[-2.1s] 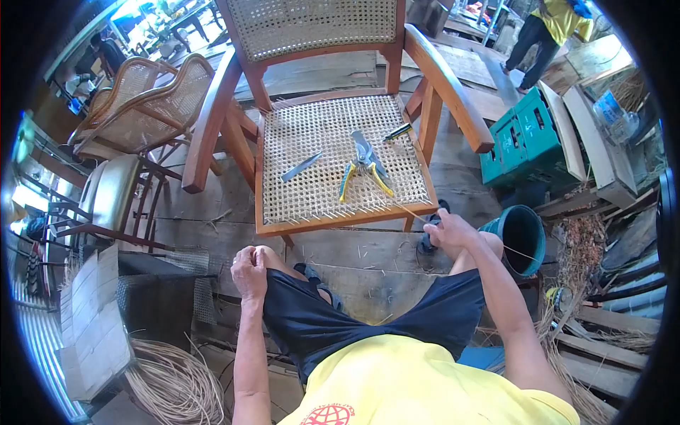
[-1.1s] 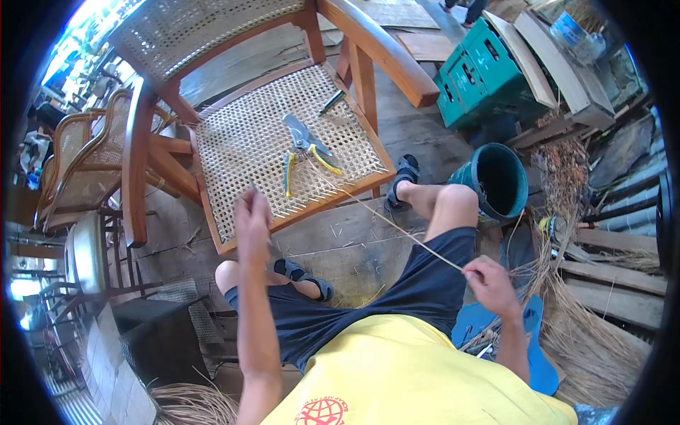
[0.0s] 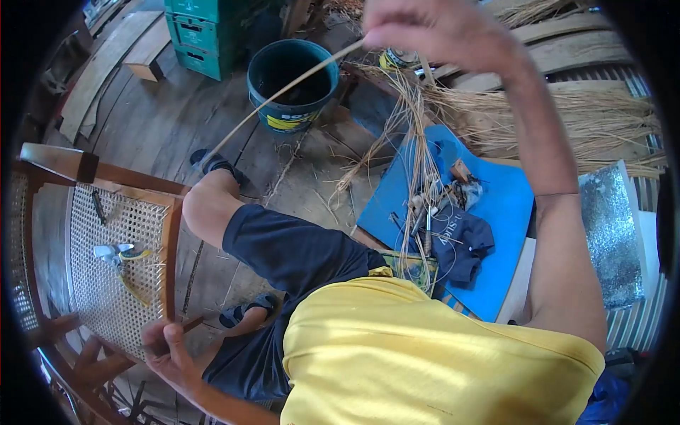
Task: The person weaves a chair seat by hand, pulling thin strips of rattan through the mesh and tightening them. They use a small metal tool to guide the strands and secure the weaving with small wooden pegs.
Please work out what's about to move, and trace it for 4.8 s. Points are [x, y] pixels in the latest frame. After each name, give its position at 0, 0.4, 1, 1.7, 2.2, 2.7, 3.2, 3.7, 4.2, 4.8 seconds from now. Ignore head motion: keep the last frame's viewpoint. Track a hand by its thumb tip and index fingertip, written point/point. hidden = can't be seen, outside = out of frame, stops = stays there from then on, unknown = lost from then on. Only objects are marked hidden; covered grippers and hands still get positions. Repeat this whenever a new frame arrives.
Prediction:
long thin rattan strip: [297, 81] [325, 166] [283, 205] [295, 199] [300, 205] [300, 191] [221, 154] [197, 322] [183, 291] [192, 336]
small flat metal tool: hidden hidden hidden hidden hidden [233, 298] hidden hidden hidden outside
pale lump of wax: hidden hidden hidden hidden hidden [413, 199] [210, 267] [192, 316] [200, 310] [209, 159]
left hand: [170, 325]/[165, 323] [271, 246]/[268, 240] [250, 297]/[251, 309] [255, 315]/[260, 320] [256, 320]/[261, 318] [253, 291]/[259, 290] [224, 291]/[231, 294] [204, 325]/[206, 323] [206, 325]/[213, 330] [207, 405]/[208, 410]
right hand: [374, 43]/[385, 44] [374, 115]/[376, 106] [411, 211]/[415, 207] [416, 207]/[417, 201] [418, 206]/[421, 198] [414, 198]/[408, 190] [219, 256]/[202, 259] [189, 308]/[187, 308] [188, 297]/[191, 305] [215, 140]/[189, 155]

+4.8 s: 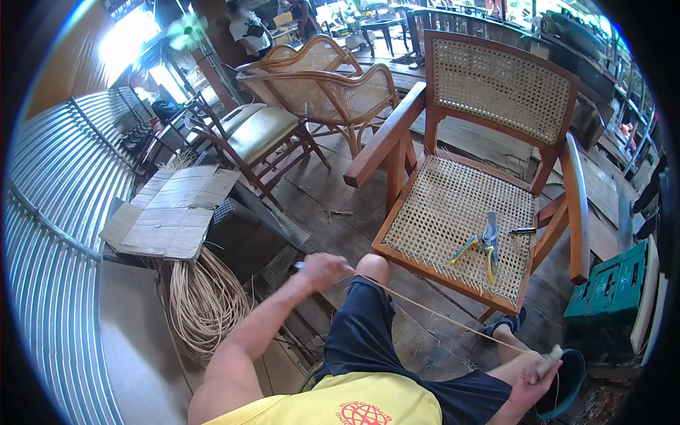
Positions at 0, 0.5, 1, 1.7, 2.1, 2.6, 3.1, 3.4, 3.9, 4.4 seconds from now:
long thin rattan strip: [446, 319] [480, 329] [476, 326] [471, 335] [454, 304] [446, 331] [339, 213] [372, 253] [441, 340] [302, 212]
pale lump of wax: [549, 361] [451, 328] [516, 353] [498, 357] [503, 348] [459, 346] [575, 386] [464, 365] [455, 340] [575, 392]
left hand: [351, 274]/[342, 268] [438, 337]/[428, 339] [310, 227]/[302, 219] [429, 303]/[421, 304] [335, 233]/[326, 214] [440, 328]/[431, 330] [296, 228]/[292, 231] [430, 315]/[432, 315] [433, 345]/[425, 344] [272, 200]/[266, 199]
right hand: [558, 366]/[555, 347] [471, 322]/[461, 316] [532, 351]/[522, 346] [512, 353]/[503, 346] [519, 346]/[511, 339] [477, 341]/[468, 333] [580, 392]/[582, 376] [481, 355]/[467, 340] [466, 334]/[455, 334] [583, 393]/[585, 391]

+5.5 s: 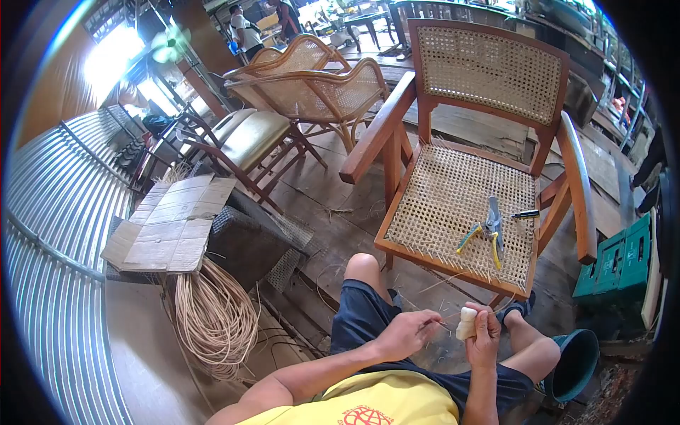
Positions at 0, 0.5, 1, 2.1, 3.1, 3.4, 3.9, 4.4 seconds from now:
long thin rattan strip: [446, 327] [487, 332] [485, 296] [532, 328] [479, 325] [455, 326] [473, 300] [500, 333]
pale lump of wax: [466, 323] [565, 334] [528, 336] [466, 328] [496, 336] [575, 349] [467, 347] [467, 347]
left hand: [438, 326]/[441, 317] [434, 334]/[426, 330] [357, 236]/[349, 220] [421, 317]/[421, 281] [468, 333]/[460, 333] [366, 310]/[368, 313] [447, 330]/[451, 333] [456, 346]/[441, 355]
right hand: [484, 313]/[469, 308] [581, 340]/[578, 324] [543, 335]/[535, 329] [484, 319]/[472, 320] [515, 325]/[503, 325] [587, 348]/[589, 342] [478, 346]/[470, 340] [475, 345]/[467, 332]

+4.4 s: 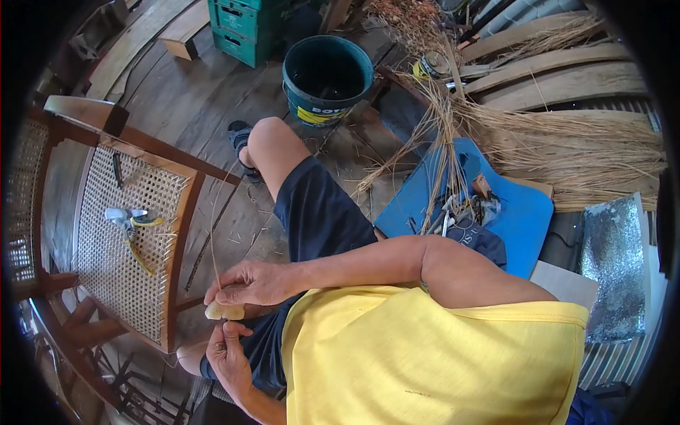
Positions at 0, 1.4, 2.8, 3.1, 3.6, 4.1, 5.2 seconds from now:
long thin rattan strip: [212, 250] [101, 375] [192, 268] [180, 305] [157, 285] [195, 230] [280, 189]
small flat metal tool: hidden hidden [231, 340] [218, 368] [204, 379] hidden [206, 362]
left hand: [227, 321]/[243, 330] [166, 417]/[162, 407] [187, 324]/[188, 323] [175, 369]/[175, 365] [164, 377]/[169, 374] [183, 312]/[182, 308] [167, 351]/[174, 355]
right hand: [219, 306]/[209, 307] [226, 182]/[222, 172] [194, 305]/[185, 281] [195, 255]/[198, 249] [185, 143]/[170, 119] [196, 305]/[191, 299] [433, 51]/[446, 49]

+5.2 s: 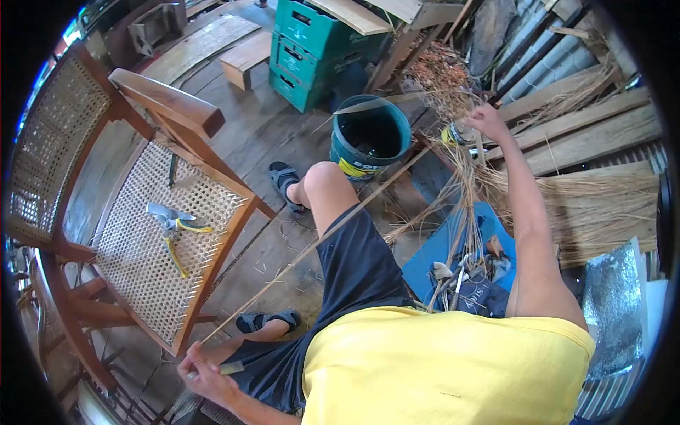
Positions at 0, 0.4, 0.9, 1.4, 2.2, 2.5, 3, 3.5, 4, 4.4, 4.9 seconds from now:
long thin rattan strip: [340, 223] [345, 246] [317, 266] [304, 194] hidden hidden hidden hidden [280, 145] [288, 152] [257, 153]
small flat metal tool: [227, 369] [217, 369] hidden hidden hidden [176, 354] hidden hidden hidden hidden [220, 329]
yellow-handled cutters: [175, 234] [175, 234] [175, 234] [175, 234] [175, 234] [175, 234] [175, 234] [152, 253] [133, 276] stops
left hand: [189, 349]/[194, 356] [184, 340]/[186, 347] [263, 325]/[260, 331] [159, 381]/[163, 378] [177, 316]/[172, 313] [174, 311]/[173, 308] [196, 273]/[187, 279] [158, 273]/[162, 284] [139, 314]/[151, 318] [132, 329]/[146, 329] [180, 346]/[192, 326]
right hand: [465, 123]/[476, 121] [485, 213]/[503, 211] [276, 330]/[266, 314] [333, 112]/[321, 114] [156, 94]/[161, 89] [155, 98]/[159, 92] [156, 99]/[160, 92] [160, 94]/[166, 89] stops

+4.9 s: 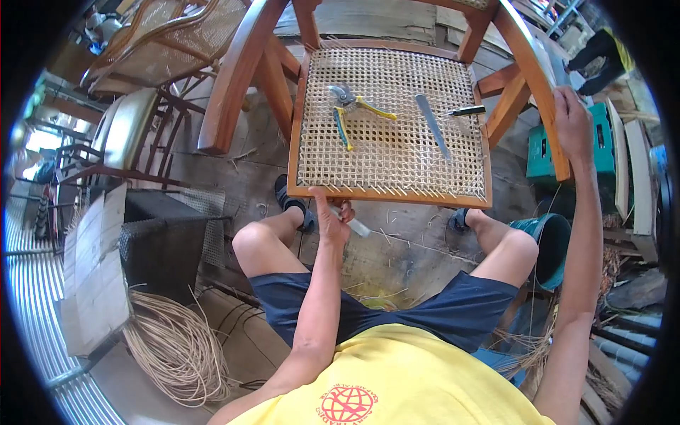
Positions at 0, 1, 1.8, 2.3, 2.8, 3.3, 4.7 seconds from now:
wooden armchair with woven cane seat: [391, 96] [374, 112] [375, 101] [398, 97] [399, 85] stops
long thin rattan strip: [552, 202] [561, 197] [538, 230] [563, 215] [568, 189] [591, 166] [489, 234]
small flat metal tool: [356, 225] [380, 281] [260, 251] [275, 243] [288, 231] [356, 246] [304, 188]
yellow-handled cutters: [352, 108] [346, 139] [343, 134] [358, 128] [360, 115] [352, 127] [352, 127]
left hand: [309, 191]/[337, 192] [369, 226]/[372, 237] [184, 202]/[237, 176] [178, 185]/[238, 166] [183, 177]/[248, 153] [287, 182]/[316, 184] [325, 186]/[328, 188]
right hand: [557, 93]/[555, 91] [547, 54]/[548, 53] [560, 62]/[559, 61] [561, 55]/[560, 59] [558, 59]/[556, 64] [517, 114]/[515, 117] [536, 195]/[531, 172]

